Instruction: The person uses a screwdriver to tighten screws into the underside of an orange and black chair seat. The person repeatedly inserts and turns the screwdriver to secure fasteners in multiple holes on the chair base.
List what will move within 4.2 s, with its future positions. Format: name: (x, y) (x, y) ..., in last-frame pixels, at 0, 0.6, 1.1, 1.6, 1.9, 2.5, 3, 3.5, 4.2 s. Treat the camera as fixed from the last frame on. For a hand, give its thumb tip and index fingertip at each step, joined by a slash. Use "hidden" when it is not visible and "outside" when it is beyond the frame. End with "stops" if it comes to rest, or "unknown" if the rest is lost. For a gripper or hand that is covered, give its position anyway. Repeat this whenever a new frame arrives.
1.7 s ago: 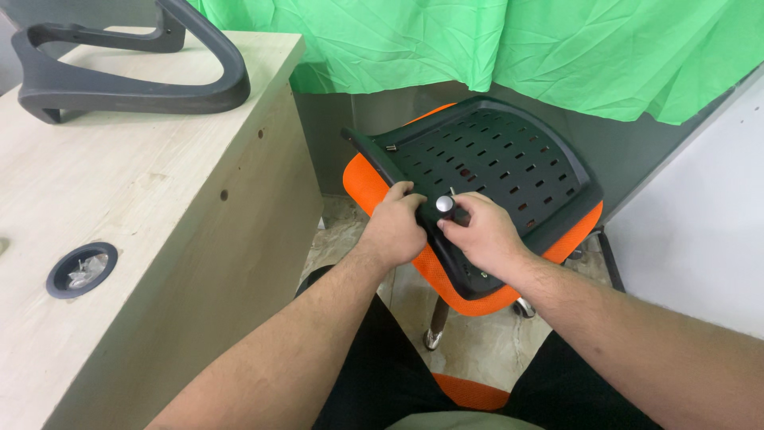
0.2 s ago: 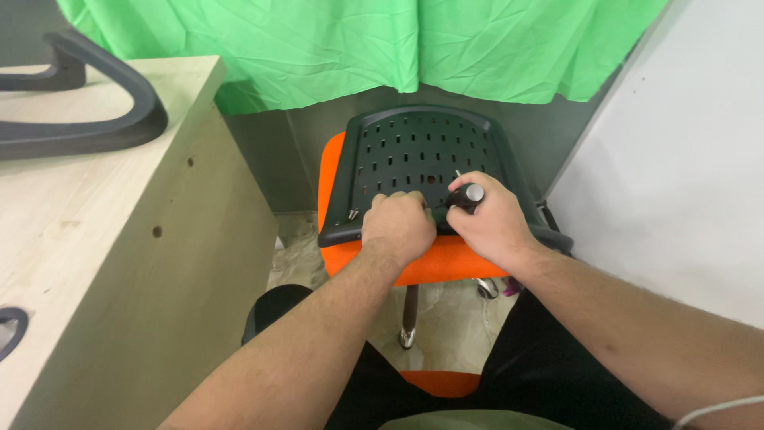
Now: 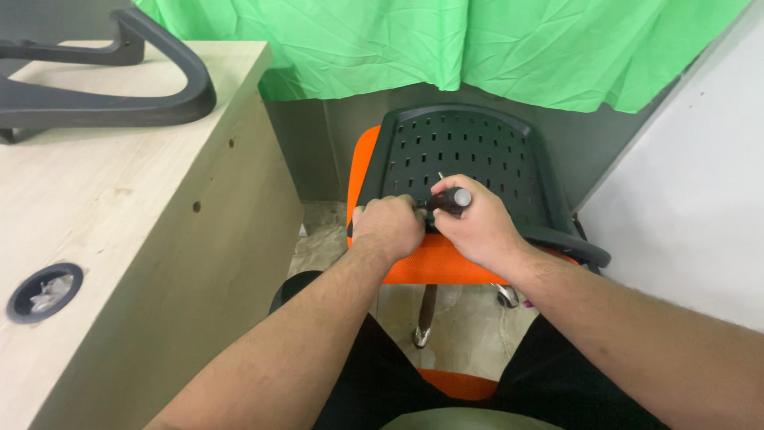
black perforated chair panel: (460, 171) (464, 170) (474, 182) (465, 184) (466, 185) (466, 184) (466, 184) (466, 184) (459, 187)
dark red-handled screwdriver: (444, 202) (445, 207) (525, 208) (533, 202) (512, 218) (505, 233) (498, 241) (514, 229) (498, 226)
silver screw: (441, 176) (442, 183) (527, 186) (533, 179) (504, 199) (488, 217) hidden hidden hidden
left hand: (420, 213)/(410, 216) (430, 226)/(417, 224) (506, 255)/(488, 246) (508, 275)/(497, 275) (493, 276)/(497, 281) (475, 239)/(484, 233) (479, 225)/(487, 222) (460, 244)/(467, 247) (470, 267)/(473, 269)
right hand: (437, 214)/(437, 195) (439, 217)/(440, 198) (520, 214)/(523, 198) (528, 211)/(528, 195) (507, 231)/(502, 215) (503, 249)/(490, 234) (503, 256)/(485, 241) (512, 240)/(505, 222) (496, 238)/(492, 220)

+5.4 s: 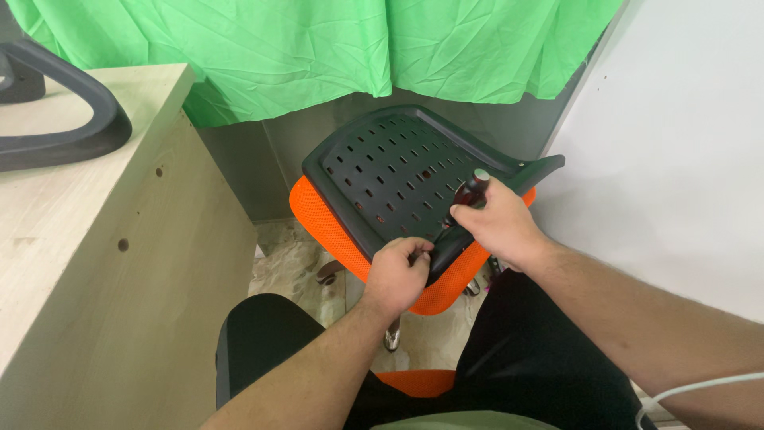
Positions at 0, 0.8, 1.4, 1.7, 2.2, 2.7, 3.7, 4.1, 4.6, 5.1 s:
dark red-handled screwdriver: (463, 201) (451, 175) (446, 181) (434, 183) (436, 190) (432, 189) stops
silver screw: hidden (422, 245) (423, 247) (424, 248) (425, 253) (426, 255) (427, 264) stops
left hand: (425, 255)/(428, 247) (424, 254)/(423, 249) (429, 258)/(422, 256) (426, 256)/(424, 253) (429, 256)/(429, 251) (430, 264)/(420, 259) (429, 210)/(428, 203) (437, 216)/(424, 193) (430, 194)/(434, 185) (431, 193)/(432, 185)
right hand: (455, 209)/(455, 198) (447, 178)/(457, 118) (447, 190)/(449, 135) (435, 176)/(428, 129) (431, 174)/(427, 146) (439, 164)/(419, 130) (447, 155)/(422, 144) (439, 151)/(421, 147) (444, 150)/(421, 147) (446, 147)/(424, 143)

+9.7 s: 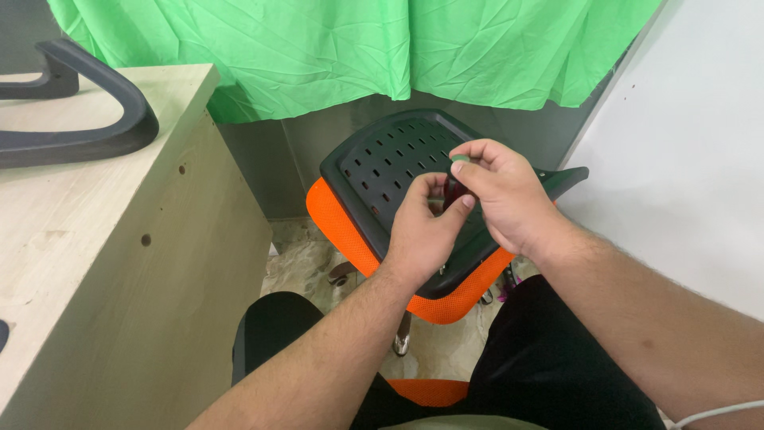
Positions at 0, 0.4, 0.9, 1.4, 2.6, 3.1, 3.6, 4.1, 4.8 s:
left hand: (465, 202)/(450, 186) (452, 193)/(449, 185) (462, 199)/(454, 183) (463, 198)/(452, 181) (462, 197)/(450, 183) (457, 195)/(456, 187) (466, 196)/(454, 188) (467, 196)/(453, 182) (463, 204)/(452, 198)

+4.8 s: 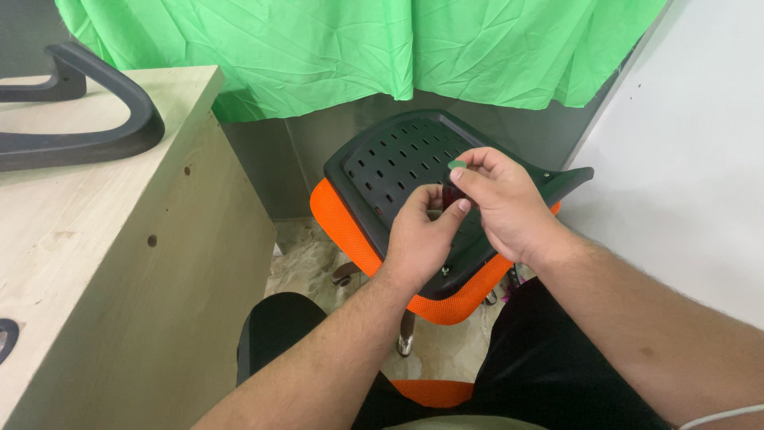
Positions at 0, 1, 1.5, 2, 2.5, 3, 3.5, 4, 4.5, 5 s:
dark red-handled screwdriver: (451, 199) (452, 206) (450, 207) (448, 209) (453, 207) (452, 209) (449, 209) (455, 208) (456, 217) (455, 222)
left hand: (463, 205)/(452, 199) (458, 210)/(458, 203) (459, 214)/(458, 206) (463, 218)/(445, 209) (459, 213)/(452, 204) (463, 217)/(453, 206) (466, 220)/(449, 208) (462, 215)/(457, 206) (454, 252)/(445, 242) (446, 274)/(442, 271)
right hand: (458, 165)/(451, 160) (470, 173)/(448, 173) (464, 173)/(447, 170) (456, 176)/(449, 171) (469, 180)/(448, 172) (462, 176)/(450, 168) (458, 175)/(448, 171) (471, 181)/(451, 172) (454, 192)/(449, 178) (453, 204)/(446, 180)

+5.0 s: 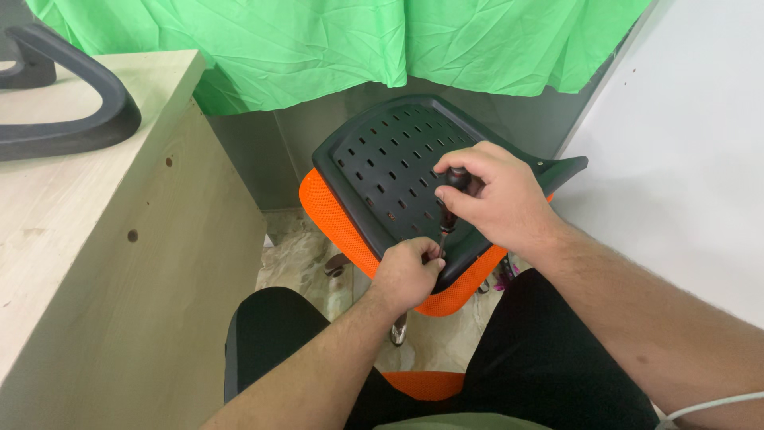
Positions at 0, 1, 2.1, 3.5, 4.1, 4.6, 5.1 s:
left hand: (441, 264)/(436, 261) (448, 209)/(446, 193) (454, 212)/(437, 196) (449, 228)/(445, 211) (455, 234)/(440, 220) (420, 270)/(420, 257) (407, 275)/(416, 255)
right hand: (448, 194)/(441, 169) (450, 167)/(441, 160) (450, 163)/(444, 156) (443, 186)/(436, 157) (447, 192)/(432, 159) (437, 191)/(433, 166) (452, 196)/(447, 179)

